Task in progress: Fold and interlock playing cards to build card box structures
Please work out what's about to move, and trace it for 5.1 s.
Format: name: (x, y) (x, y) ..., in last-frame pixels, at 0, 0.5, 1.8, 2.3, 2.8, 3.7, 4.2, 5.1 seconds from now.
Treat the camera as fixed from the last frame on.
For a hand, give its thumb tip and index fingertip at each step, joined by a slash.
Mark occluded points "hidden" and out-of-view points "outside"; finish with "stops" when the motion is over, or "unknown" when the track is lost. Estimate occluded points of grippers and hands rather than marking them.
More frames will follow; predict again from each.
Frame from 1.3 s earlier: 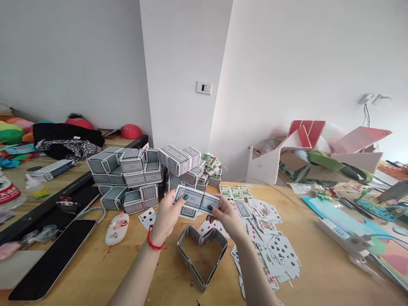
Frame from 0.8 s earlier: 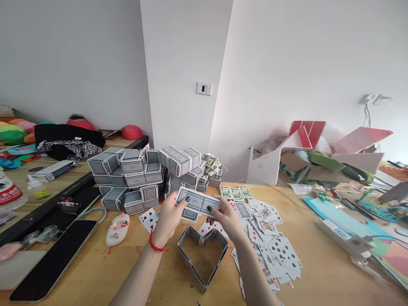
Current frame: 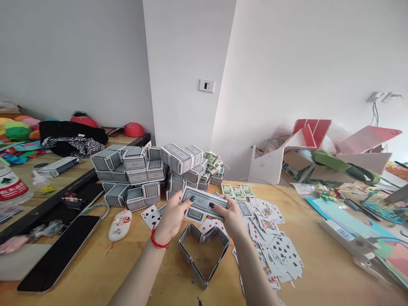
interlocked blue-backed card strip: (204, 203) (204, 204) (199, 196) (186, 193) (190, 199) (184, 202) (186, 203) (185, 208)
folded red diamonds playing card: (208, 225) (208, 225) (208, 225) (208, 225) (208, 218) (208, 201) (208, 200) (210, 204)
left hand: (196, 198)/(196, 193) (196, 199)/(197, 192) (196, 199)/(196, 195) (184, 194)/(181, 184) (186, 198)/(182, 185) (178, 189)/(176, 179) (179, 190)/(178, 179) (184, 194)/(185, 186)

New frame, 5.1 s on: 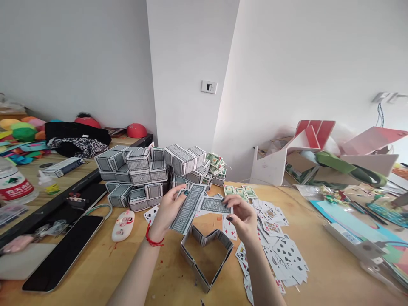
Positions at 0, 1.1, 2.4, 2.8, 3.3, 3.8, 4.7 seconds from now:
interlocked blue-backed card strip: (188, 209) (189, 211) (189, 213) (188, 212) (192, 208) (199, 212) (203, 211)
left hand: (188, 195)/(188, 187) (188, 197)/(190, 189) (189, 198)/(191, 190) (187, 196)/(189, 188) (185, 192)/(183, 182) (192, 196)/(192, 188) (201, 203)/(201, 206)
right hand: (227, 214)/(228, 209) (231, 220)/(231, 214) (225, 221)/(228, 216) (219, 220)/(221, 213) (218, 200)/(216, 208) (213, 200)/(214, 210) (216, 202)/(219, 209)

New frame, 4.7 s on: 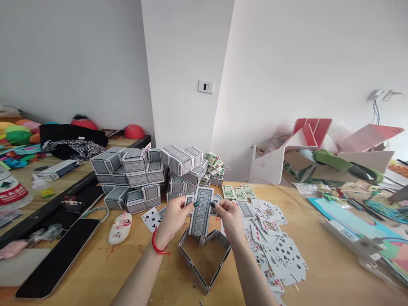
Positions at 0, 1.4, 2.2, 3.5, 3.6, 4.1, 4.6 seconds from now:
interlocked blue-backed card strip: (201, 212) (199, 206) (202, 210) (176, 192) (177, 192) (186, 195) (185, 192)
left hand: (198, 204)/(199, 206) (192, 201)/(192, 202) (195, 202)/(196, 202) (173, 190)/(166, 184) (174, 191)/(170, 185) (183, 195)/(180, 187) (182, 196)/(178, 186)
right hand: (213, 202)/(217, 209) (215, 203)/(214, 195) (209, 204)/(205, 209) (231, 215)/(234, 204) (234, 215)/(237, 208) (233, 216)/(233, 214) (240, 210)/(237, 214)

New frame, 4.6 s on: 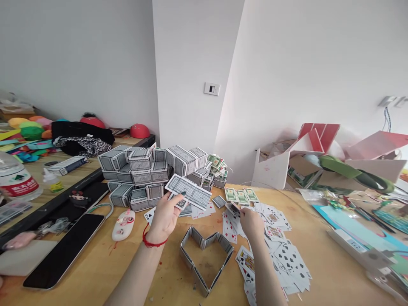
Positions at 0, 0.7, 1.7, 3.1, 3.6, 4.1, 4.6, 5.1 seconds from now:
black-suit playing card with blue back: (233, 211) (219, 206) (202, 250) (220, 205) (219, 206) (219, 214) (217, 211) (213, 212)
left hand: (186, 196)/(182, 186) (183, 196)/(187, 185) (182, 194)/(184, 186) (184, 194)/(182, 187) (186, 195)/(184, 190) (189, 196)/(188, 190) (192, 198)/(190, 189) (199, 202)/(198, 189)
right hand: (243, 213)/(240, 217) (231, 202)/(235, 206) (209, 239)/(206, 237) (230, 201)/(228, 203) (229, 202)/(227, 204) (225, 208)/(222, 211) (222, 209)/(218, 211) (221, 210)/(221, 219)

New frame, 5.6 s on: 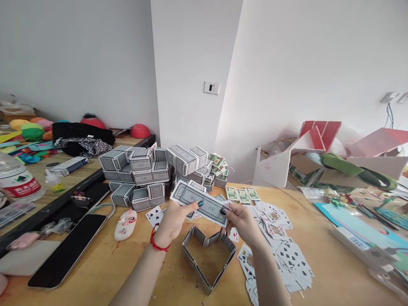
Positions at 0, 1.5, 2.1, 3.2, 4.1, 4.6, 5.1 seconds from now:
black-suit playing card with blue back: (215, 212) (230, 212) (226, 212) (222, 211) stops
right hand: (222, 209)/(221, 217) (240, 209)/(240, 218) (235, 209)/(238, 219) (231, 210)/(232, 219) (229, 213)/(232, 222) (231, 213)/(226, 220) (229, 212)/(231, 220)

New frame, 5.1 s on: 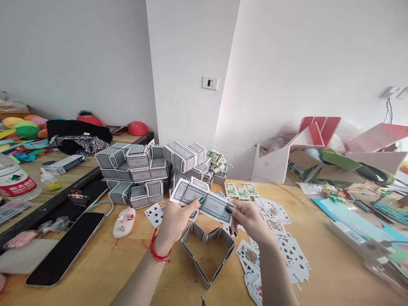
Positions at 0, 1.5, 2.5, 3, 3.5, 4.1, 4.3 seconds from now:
interlocked blue-backed card strip: (193, 196) (192, 196) (186, 195) (182, 191) (187, 193) (192, 193) (196, 196)
black-suit playing card with blue back: (218, 208) (222, 209) (215, 205) (229, 199) (217, 205) (210, 206) (209, 203)
left hand: (200, 198)/(202, 191) (194, 195)/(195, 190) (199, 199)/(197, 188) (191, 192)/(187, 180) (195, 192)/(193, 184) (199, 196)/(200, 200) (203, 201)/(202, 210)
right hand: (227, 209)/(229, 216) (223, 209)/(232, 219) (224, 206)/(230, 219) (240, 201)/(244, 213) (228, 207)/(235, 221) (214, 214)/(215, 226) (207, 217)/(202, 208)

